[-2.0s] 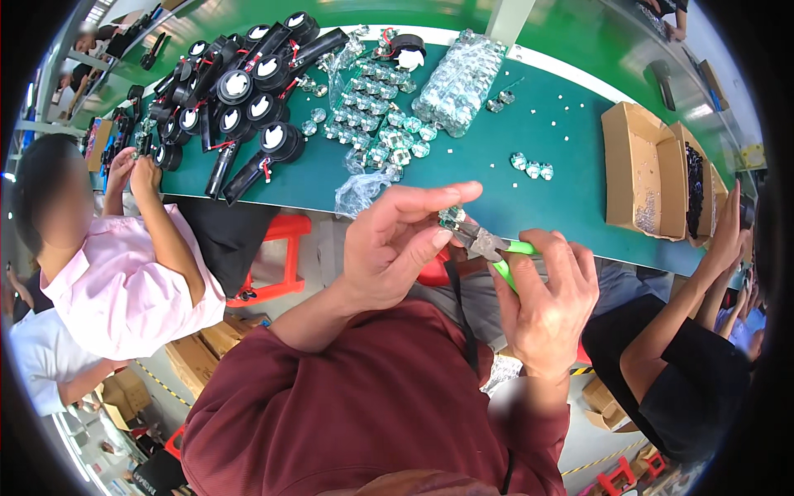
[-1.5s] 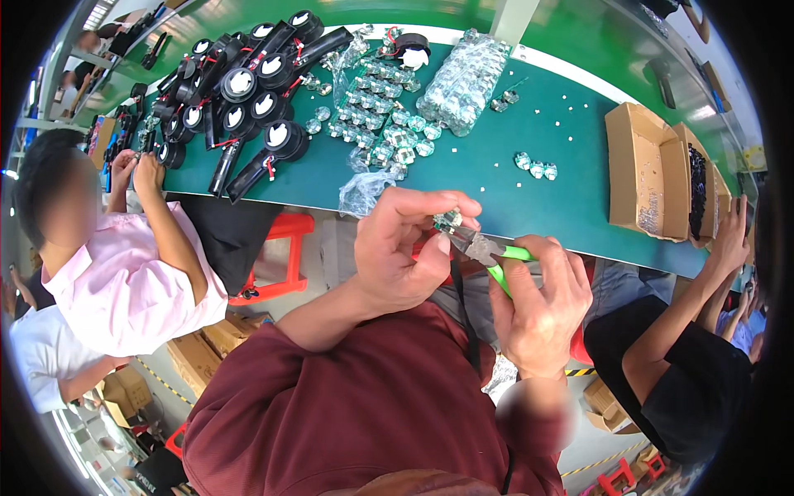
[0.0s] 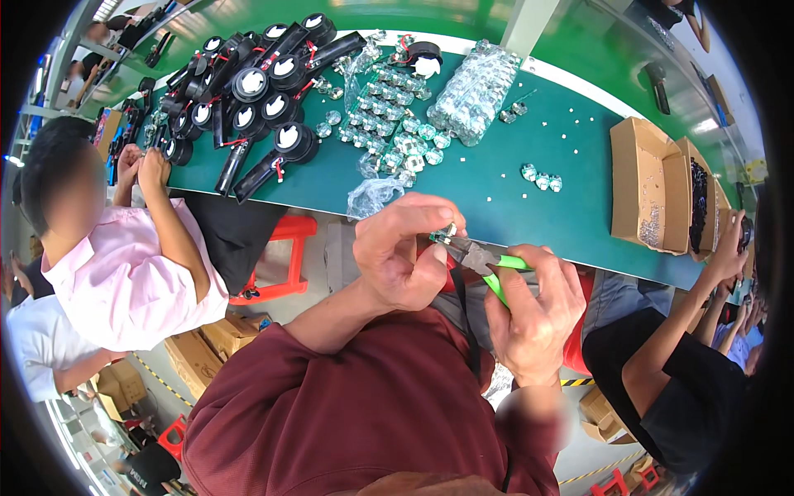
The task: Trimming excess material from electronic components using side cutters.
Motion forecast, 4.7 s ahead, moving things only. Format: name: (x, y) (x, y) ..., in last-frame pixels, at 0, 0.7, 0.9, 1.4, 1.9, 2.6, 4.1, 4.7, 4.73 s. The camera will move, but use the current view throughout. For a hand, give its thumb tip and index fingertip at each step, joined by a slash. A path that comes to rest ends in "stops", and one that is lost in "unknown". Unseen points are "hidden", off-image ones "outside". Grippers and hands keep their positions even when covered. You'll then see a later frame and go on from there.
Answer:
green-handled side cutters: (488, 264) (487, 262) (488, 262) (487, 262) (487, 262) (487, 263) (502, 254) (473, 265) (474, 266)
small round circuit board: (443, 233) (440, 232) (440, 233) (439, 232) (438, 234) (438, 234) (385, 218) (406, 243) (407, 245)
left hand: (439, 242)/(450, 213) (431, 243)/(450, 215) (430, 242)/(448, 213) (430, 240)/(445, 211) (431, 242)/(447, 214) (432, 243)/(447, 215) (389, 231)/(371, 196) (405, 260)/(388, 227) (406, 260)/(389, 228)

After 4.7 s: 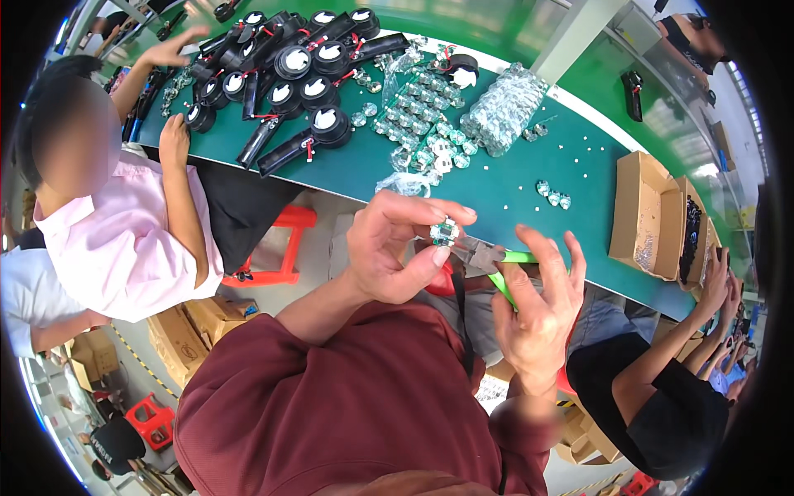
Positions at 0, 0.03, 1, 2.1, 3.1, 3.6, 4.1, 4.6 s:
green-handled side cutters: (495, 262) (495, 263) (505, 274) (616, 281) (607, 192) (610, 165) (618, 166) (636, 142)
small round circuit board: (444, 232) (445, 233) (465, 248) (428, 215) (286, 139) hidden hidden hidden
left hand: (438, 248)/(431, 214) (439, 248)/(433, 214) (460, 261)/(463, 232) (422, 227)/(421, 199) (289, 141)/(272, 139) (183, 62)/(170, 66) (193, 65)/(183, 66) (262, 12)/outside
right hand: (506, 290)/(504, 264) (506, 290)/(505, 264) (518, 297)/(525, 278) (602, 291)/(611, 267) (605, 214)/(603, 201) (611, 185)/(610, 177) (617, 187)/(617, 178) (631, 159)/(630, 141)

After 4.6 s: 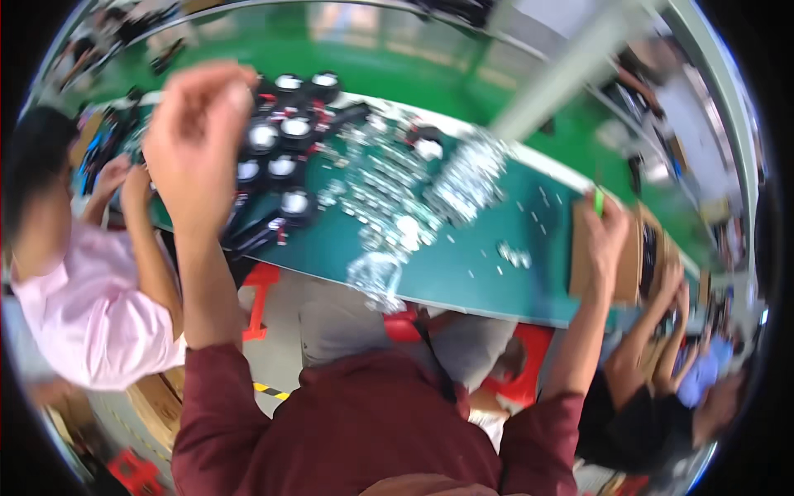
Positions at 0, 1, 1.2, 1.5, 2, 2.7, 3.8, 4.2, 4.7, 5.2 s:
green-handled side cutters: (598, 197) (536, 286) (525, 299) (522, 308) (522, 317) (519, 318) (505, 301) (495, 307) (481, 326) (485, 331)
small round circuit board: (505, 250) (495, 259) (503, 278) (506, 296) (499, 322) (493, 310) (491, 309) (481, 312) (468, 302) (470, 313)
left hand: (244, 89)/(241, 71) (488, 263)/(500, 246) (495, 282)/(504, 262) (495, 297)/(500, 284) (484, 324)/(498, 306) (474, 301)/(494, 298) (464, 310)/(470, 292) (458, 311)/(457, 286) (453, 314)/(452, 287) (457, 326)/(455, 297)
right hand: (593, 214)/(592, 196) (526, 300)/(527, 284) (508, 312)/(510, 296) (498, 314)/(505, 302) (494, 316)/(503, 308) (490, 319)/(505, 308) (487, 318)/(497, 304) (485, 326)/(491, 315) (486, 349)/(485, 325) (494, 352)/(494, 334)

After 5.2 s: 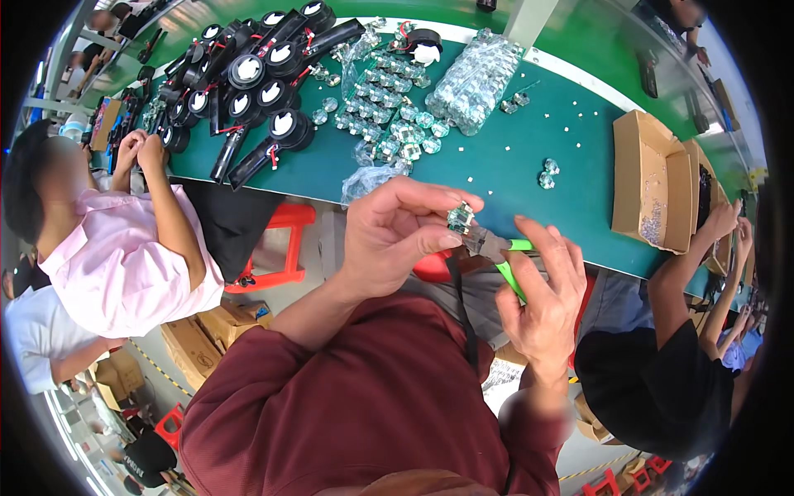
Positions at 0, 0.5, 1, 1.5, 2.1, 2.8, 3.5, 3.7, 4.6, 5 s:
green-handled side cutters: (500, 253) (506, 253) (490, 255) (498, 259) (576, 232) (604, 158) (603, 146) (605, 152) (617, 112) (604, 193)
small round circuit board: (460, 218) (462, 220) (445, 216) (463, 225) (414, 182) (330, 164) hidden hidden hidden hidden
left hand: (452, 240)/(446, 202) (453, 238)/(455, 205) (437, 233)/(437, 201) (459, 236)/(460, 200) (406, 199)/(402, 165) (333, 180)/(308, 163) (152, 105)/(145, 111) (154, 120)/(147, 121) (369, 133)/(369, 112) (541, 195)/(543, 166)
right hand: (513, 281)/(511, 257) (511, 287)/(522, 263) (492, 296)/(510, 273) (501, 288)/(510, 263) (568, 257)/(571, 231) (599, 185)/(597, 168) (598, 165)/(600, 155) (599, 168)/(603, 158) (607, 126)/(609, 104) (592, 209)/(594, 184)

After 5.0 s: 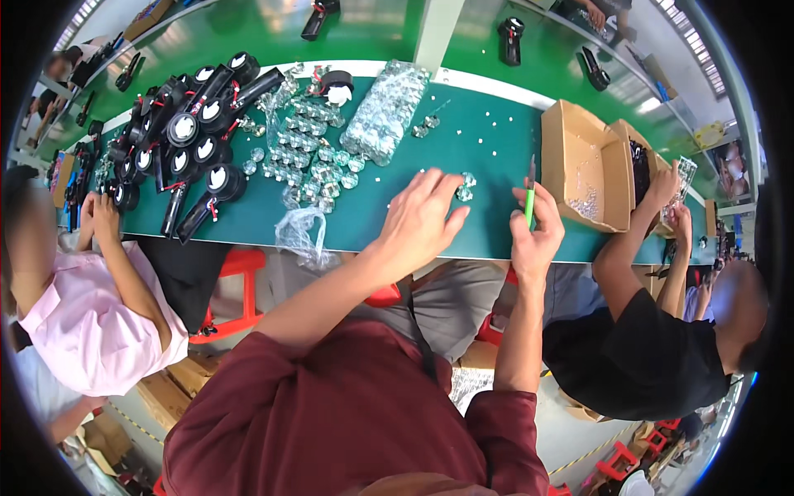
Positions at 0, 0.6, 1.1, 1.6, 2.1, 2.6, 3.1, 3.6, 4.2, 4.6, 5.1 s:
green-handled side cutters: (530, 196) (506, 182) (496, 199) (493, 187) (493, 187) (495, 182) (536, 207) (379, 295) (348, 268) (340, 272) (384, 281)
small round circuit board: (464, 193) (440, 203) (415, 213) (403, 282) (360, 227) (327, 219) (327, 230) (328, 248) (351, 270) (355, 278) (362, 252)
small round circuit board: (468, 181) (446, 197) (421, 214) (404, 285) (462, 199) (447, 202) stops
left hand: (461, 212)/(459, 184) (456, 186)/(453, 182) (398, 215)/(403, 214) (391, 261)/(399, 274) (338, 218)/(362, 224) (325, 229)/(317, 209) (328, 241)/(319, 219) (320, 263)/(323, 227) (338, 282)/(338, 261) (344, 289)/(346, 270) (361, 265)/(370, 240)
right hand: (517, 214)/(516, 190) (506, 207)/(511, 188) (427, 220)/(428, 216) (406, 287)/(412, 276) (460, 200)/(470, 189) (498, 207)/(517, 194) (538, 228)/(523, 215) (379, 317)/(377, 284) (353, 282)/(356, 262) (363, 290)/(360, 270) (396, 266)/(398, 252)

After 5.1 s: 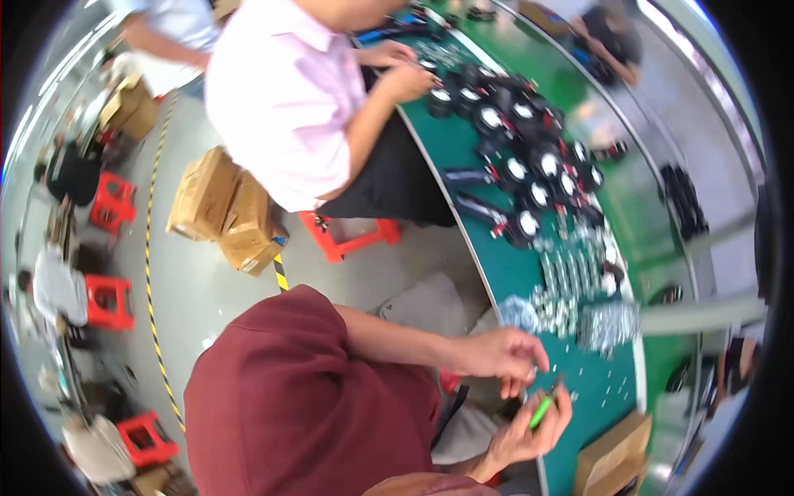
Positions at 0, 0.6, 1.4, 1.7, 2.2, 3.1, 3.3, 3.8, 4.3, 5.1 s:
green-handled side cutters: (545, 404) (564, 341) (512, 321) (499, 335) (514, 338) (524, 357) (521, 364) (514, 364) stops
small round circuit board: (531, 370) (500, 287) (496, 270) (494, 276) (494, 300) (508, 319) (509, 325) (499, 327) stops
left hand: (528, 377)/(541, 369) (500, 294)/(508, 283) (496, 285)/(502, 269) (493, 290)/(503, 272) (481, 312)/(492, 291) (494, 327)/(514, 308) (495, 335)/(518, 315) (490, 335)/(515, 320) (486, 334)/(511, 321) (483, 333)/(513, 321)
right hand: (536, 398)/(543, 392) (550, 338)/(554, 330) (497, 336)/(505, 317) (494, 343)/(511, 320) (506, 368)/(514, 344) (516, 382)/(529, 360) (504, 388)/(522, 365) (496, 389)/(514, 361) stops

